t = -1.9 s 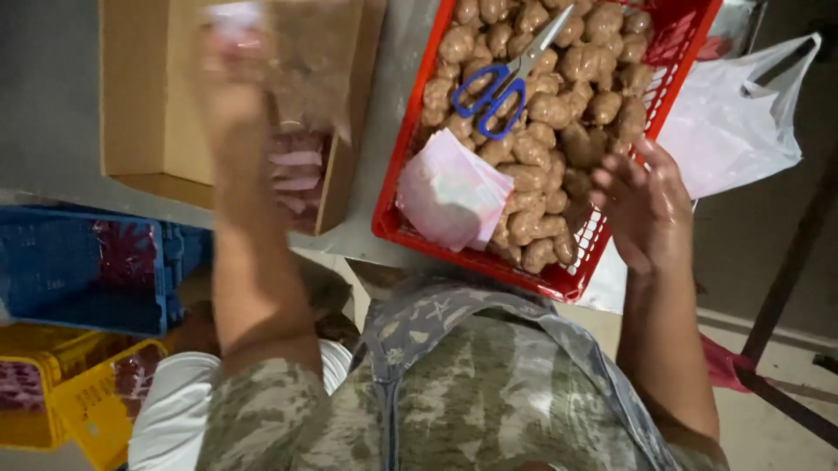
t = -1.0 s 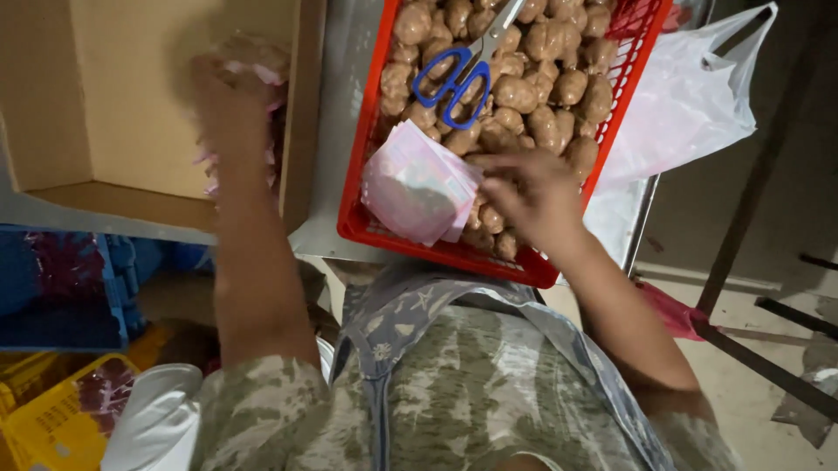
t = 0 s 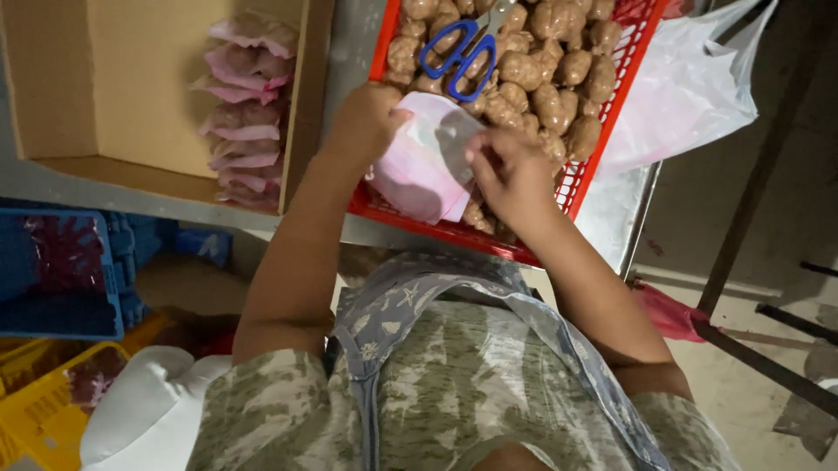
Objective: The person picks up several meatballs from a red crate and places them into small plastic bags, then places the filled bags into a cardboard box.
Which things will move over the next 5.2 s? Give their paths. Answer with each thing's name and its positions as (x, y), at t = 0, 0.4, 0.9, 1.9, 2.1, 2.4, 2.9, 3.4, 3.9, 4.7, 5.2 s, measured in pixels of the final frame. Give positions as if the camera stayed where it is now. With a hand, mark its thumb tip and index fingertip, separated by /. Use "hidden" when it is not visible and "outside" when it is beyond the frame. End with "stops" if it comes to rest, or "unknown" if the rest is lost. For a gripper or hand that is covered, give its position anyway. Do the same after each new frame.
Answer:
small pink printed plastic bag: (427, 150) (441, 106) (449, 177) (532, 162) (534, 163) (541, 165) (545, 156) (568, 191) (615, 149) (646, 174) (671, 170)
left hand: (409, 115)/(384, 123) (378, 110)/(391, 95) (425, 167)/(428, 159) (515, 175)/(524, 156) (520, 172)/(528, 153) (531, 172)/(531, 153) (549, 176)/(537, 161) (559, 167)/(555, 166) (596, 164)/(586, 149) (575, 44)/outside (567, 3)/(574, 7)
right hand: (472, 152)/(473, 149) (492, 158)/(440, 185) (481, 184)/(462, 143) (515, 169)/(530, 183) (523, 164)/(542, 162) (541, 161)/(534, 179) (530, 168)/(538, 186) (589, 178)/(592, 175) (607, 172)/(640, 121) (695, 166)/(673, 178) (721, 160)/(692, 167)

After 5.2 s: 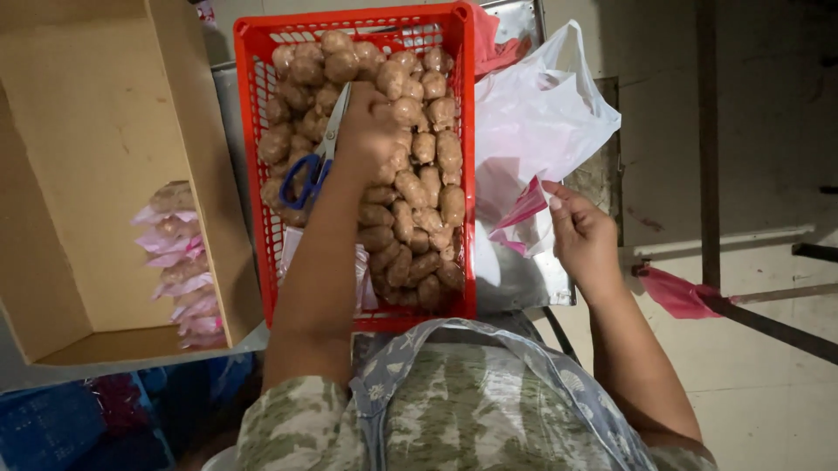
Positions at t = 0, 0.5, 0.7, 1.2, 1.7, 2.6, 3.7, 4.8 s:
small pink printed plastic bag: (522, 217) (507, 211) (492, 201) (408, 187) (359, 168) (367, 178) (354, 209) (375, 225)
handful of brown meatballs: (385, 131) (352, 122) (332, 131) (344, 213) (324, 242) (350, 211) (344, 214) (344, 242)
left hand: (378, 112)/(387, 111) (354, 160)/(352, 101) (334, 180)/(340, 144) (296, 250)/(315, 229) (326, 261)/(329, 248) (348, 242)/(346, 200) (331, 242)/(312, 201) (322, 286)/(328, 252)
right hand: (553, 200)/(539, 208) (536, 185)/(527, 193) (517, 169)/(508, 161) (415, 143)/(398, 129) (376, 150)/(357, 153) (345, 213)/(338, 189) (373, 244)/(375, 203) (383, 244)/(371, 226)

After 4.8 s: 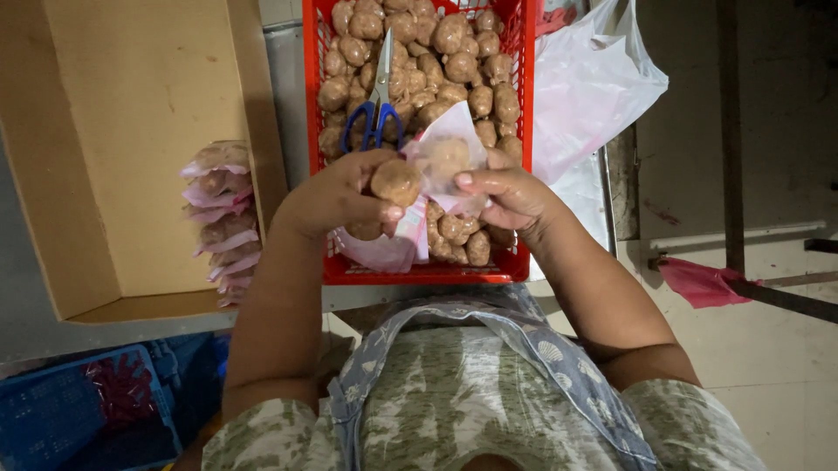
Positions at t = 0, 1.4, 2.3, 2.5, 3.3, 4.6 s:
small pink printed plastic bag: (448, 160) (438, 162) (447, 153) (449, 152) (458, 144) (460, 159)
handful of brown meatballs: (419, 173) (428, 150) (445, 146) (451, 149) (459, 149) (463, 155)
left hand: (399, 213)/(406, 179) (405, 164)/(388, 136) (423, 175)/(411, 167) (424, 153)/(416, 157) (421, 179)/(414, 169) (436, 150)/(434, 117)
right hand: (456, 177)/(442, 162) (419, 200)/(419, 164) (444, 182)/(437, 159) (444, 182)/(436, 160) (468, 146)/(444, 130) (497, 126)/(459, 154)

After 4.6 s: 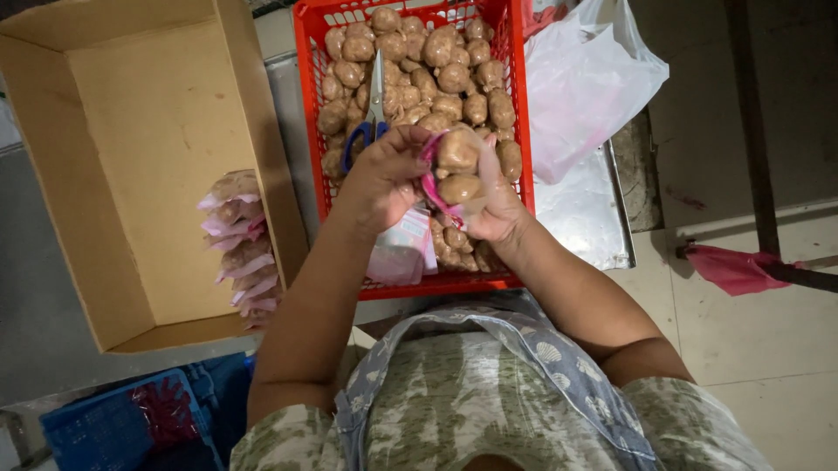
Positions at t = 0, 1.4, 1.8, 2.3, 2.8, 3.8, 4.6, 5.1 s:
small pink printed plastic bag: (456, 170) (457, 161) (452, 165) (469, 154) (451, 171) (442, 175) (443, 149) (441, 155)
handful of brown meatballs: (458, 166) (459, 161) (452, 165) (471, 153) (454, 171) (442, 175) (447, 147) (444, 154)
left hand: (431, 164)/(427, 132) (443, 199)/(434, 172) (435, 210)/(405, 215) (438, 187)/(426, 169) (440, 166)/(389, 116) (401, 129)/(396, 135) (417, 175)/(392, 150) (423, 176)/(399, 152)
right hand: (488, 135)/(454, 166) (461, 173)/(455, 158) (457, 176)/(447, 159) (462, 167)/(471, 154) (501, 144)/(438, 136) (424, 172)/(428, 156) (436, 183)/(448, 151) (445, 188)/(446, 145)

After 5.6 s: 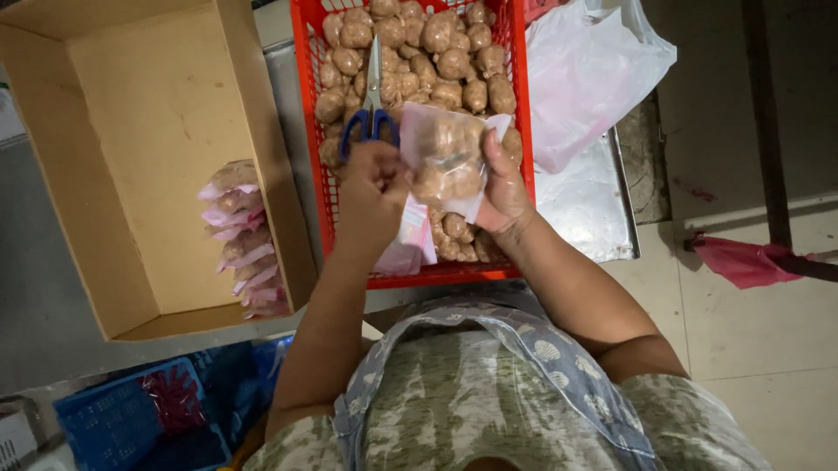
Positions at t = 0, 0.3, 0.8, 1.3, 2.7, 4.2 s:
small pink printed plastic bag: (446, 157) (438, 157) (438, 164) (448, 168) (418, 156) (227, 159)
handful of brown meatballs: (448, 158) (439, 160) (438, 166) (449, 168) (420, 156) (230, 157)
left hand: (411, 174)/(399, 156) (431, 142)/(399, 126) (409, 141)/(412, 146) (422, 140)/(416, 145) (392, 133)/(390, 136) (213, 174)/(208, 176)
right hand: (488, 128)/(442, 131) (481, 143)/(446, 145) (444, 142)/(439, 137) (436, 176)/(445, 153) (428, 153)/(429, 155) (383, 212)/(382, 180)

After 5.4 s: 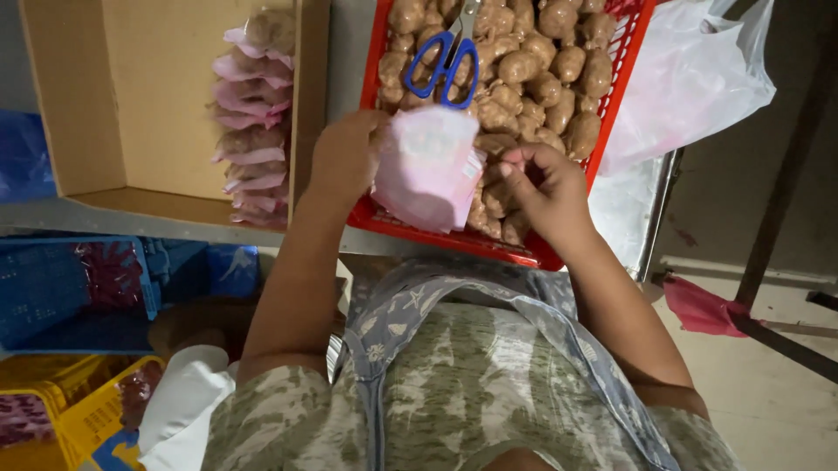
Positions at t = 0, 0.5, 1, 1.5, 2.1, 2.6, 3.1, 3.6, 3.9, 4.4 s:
small pink printed plastic bag: (427, 160) (401, 149) (416, 200) (446, 182) (575, 141) (638, 113) (690, 127) (695, 142) (693, 147) (644, 163)
left hand: (387, 124)/(385, 117) (392, 153)/(396, 157) (386, 183)/(384, 184) (423, 165)/(424, 170) (564, 171)/(564, 122) (616, 88)/(612, 87) outside outside outside outside/(612, 12)
right hand: (502, 169)/(504, 158) (543, 126)/(523, 106) (451, 193)/(438, 169) (470, 184)/(461, 170) (568, 129)/(573, 128) (671, 106)/(660, 129) (740, 116)/(748, 76) (733, 116)/(724, 103) (734, 115)/(725, 103) (678, 132)/(668, 116)

